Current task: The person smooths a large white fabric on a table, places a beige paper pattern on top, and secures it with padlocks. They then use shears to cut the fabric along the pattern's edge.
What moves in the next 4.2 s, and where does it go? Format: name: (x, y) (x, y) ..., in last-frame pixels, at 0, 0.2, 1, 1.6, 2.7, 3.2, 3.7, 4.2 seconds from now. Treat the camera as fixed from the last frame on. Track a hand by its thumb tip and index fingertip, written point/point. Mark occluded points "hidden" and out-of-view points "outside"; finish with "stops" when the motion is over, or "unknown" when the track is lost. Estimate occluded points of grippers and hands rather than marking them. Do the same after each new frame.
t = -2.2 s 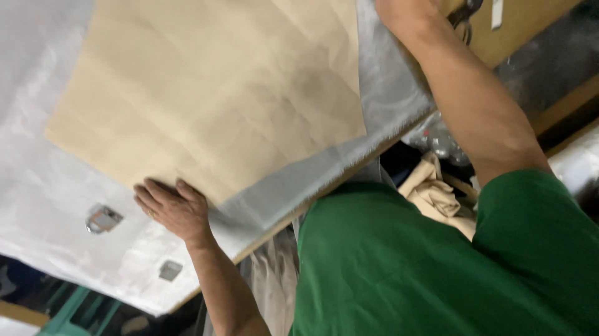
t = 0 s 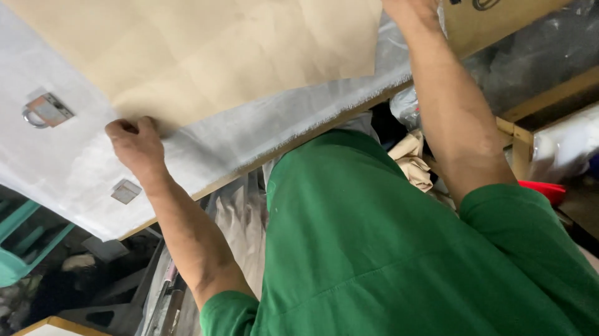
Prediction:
beige paper pattern: (220, 28) (221, 29) (221, 40) outside outside stops
orange and silver padlock: (47, 111) (47, 111) (47, 111) (47, 111) (47, 111) (47, 128) (111, 49) (112, 56)
left hand: (142, 122)/(127, 122) (138, 126)/(128, 130) (142, 139)/(131, 141) (136, 138)/(136, 143) (156, 97)/(120, 76) (64, 129)/(27, 130) (124, 55)/(107, 44) (226, 112)/(226, 103)

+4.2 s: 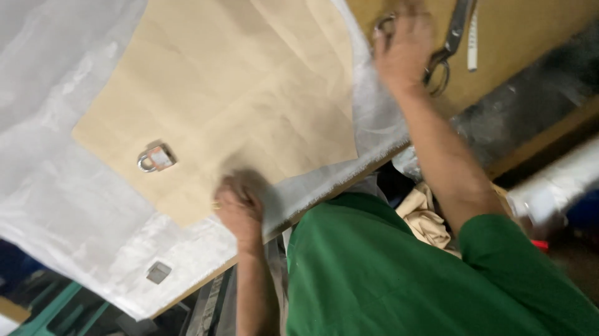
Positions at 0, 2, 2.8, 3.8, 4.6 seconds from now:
dark grey-brown padlock: hidden (361, 35) (294, 127) stops
black-handled metal shears: (451, 42) (451, 42) (451, 42) (432, 43) (275, 232)
left hand: (237, 190)/(237, 184) (306, 243)/(303, 239) (291, 251)/(293, 251) (316, 241)/(316, 241) (302, 256)/(301, 243)
right hand: (377, 31)/(403, 1) (336, 49)/(346, 48) (322, 138)/(319, 120) (434, 22)/(437, 15) (270, 241)/(258, 226)

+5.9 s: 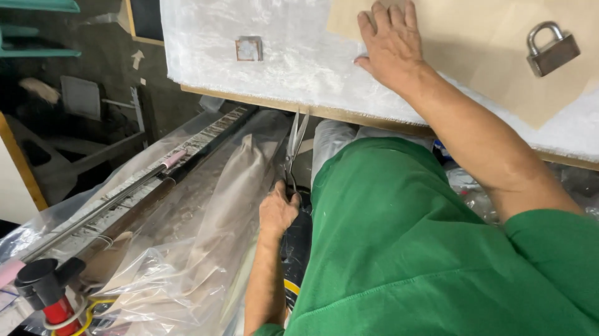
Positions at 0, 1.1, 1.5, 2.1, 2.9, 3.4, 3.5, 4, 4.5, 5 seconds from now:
black-handled metal shears: (292, 157) (307, 123) (310, 110) (310, 105) (312, 84) (315, 61) (316, 54) (322, 36) (327, 1) outside
left hand: (296, 195)/(285, 194) (300, 166)/(311, 161) (304, 152)/(315, 145) (309, 148)/(317, 140) (306, 129)/(315, 125) (308, 109)/(318, 109) (314, 101)/(320, 103) (320, 82)/(318, 90) (331, 52)/(328, 61) (337, 31)/(335, 42)
right hand: (354, 62)/(362, 12) (350, 28)/outside (352, 30)/outside (352, 28)/outside (354, 29)/outside (353, 28)/outside (352, 27)/outside (356, 24)/outside (355, 24)/outside (356, 23)/outside

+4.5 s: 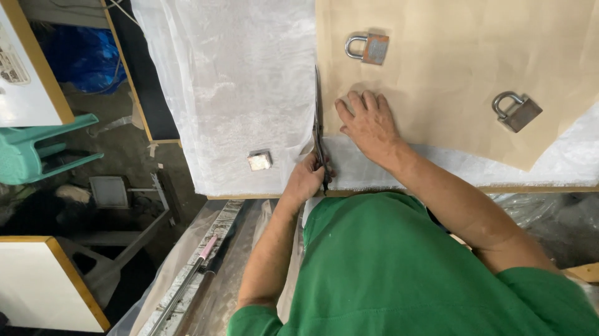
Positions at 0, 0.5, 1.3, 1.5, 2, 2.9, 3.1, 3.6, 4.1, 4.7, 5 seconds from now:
black-handled metal shears: (317, 127) (317, 110) (316, 82) (316, 71) (316, 53) (314, 29) (314, 29) (313, 28) (287, 18) outside outside
large sheer white fabric: (243, 84) (243, 84) (243, 84) (243, 84) (243, 84) (243, 84) (243, 84) (243, 84) outside outside outside
left hand: (331, 168)/(329, 169) (331, 148)/(330, 151) (328, 127)/(330, 127) (330, 115)/(328, 119) (329, 101)/(328, 104) (330, 77)/(331, 81) (329, 76)/(331, 79) (326, 72)/(324, 67) (289, 66)/(287, 68) (226, 17)/(235, 20) outside
right hand: (343, 129)/(338, 103) (344, 129)/(339, 101) (344, 127)/(339, 100) (343, 127)/(338, 101) (343, 126)/(339, 101) (342, 125)/(339, 100) (342, 125)/(339, 100) (342, 124)/(339, 99) (350, 44)/(353, 21) (341, 26)/outside (342, 25)/outside

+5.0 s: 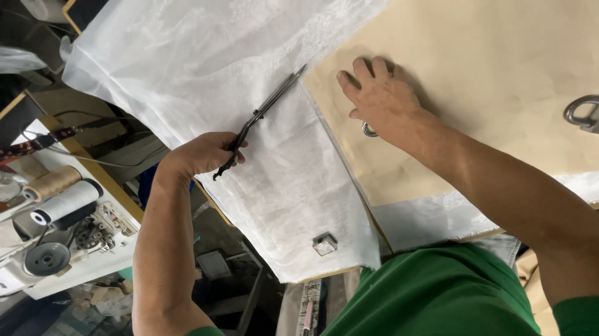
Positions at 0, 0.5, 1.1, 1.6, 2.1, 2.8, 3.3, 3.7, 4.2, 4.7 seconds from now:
black-handled metal shears: (257, 116) (257, 107) (275, 91) (293, 75) (308, 65) (328, 47) (349, 31) (372, 14) outside outside
large sheer white fabric: (234, 89) (241, 15) stops
left hand: (234, 159)/(248, 149) (232, 150)/(239, 148) (249, 138)/(254, 134) (270, 123)/(268, 120) (284, 115)/(285, 108) (304, 99)/(301, 96) (324, 85)/(320, 83) (343, 73)/(342, 69) (363, 53)/(361, 50) (388, 37)/(376, 31)
right hand: (352, 116)/(346, 71) (354, 112)/(346, 75) (354, 110)/(346, 75) (357, 110)/(348, 73) (356, 111)/(347, 75) (360, 108)/(351, 73) (367, 98)/(363, 61) outside outside outside

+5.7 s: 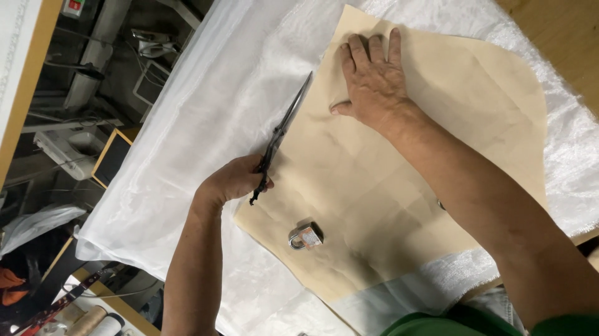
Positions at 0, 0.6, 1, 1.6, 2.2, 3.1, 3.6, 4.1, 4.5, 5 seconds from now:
black-handled metal shears: (279, 132) (289, 113) (294, 106) (301, 91) (309, 78) (312, 77) (311, 296) outside outside outside
left hand: (269, 183)/(266, 179) (280, 167)/(285, 157) (282, 159)/(286, 157) (288, 146)/(301, 142) (300, 137)/(305, 132) (301, 139)/(296, 139) outside/(320, 328) outside outside outside

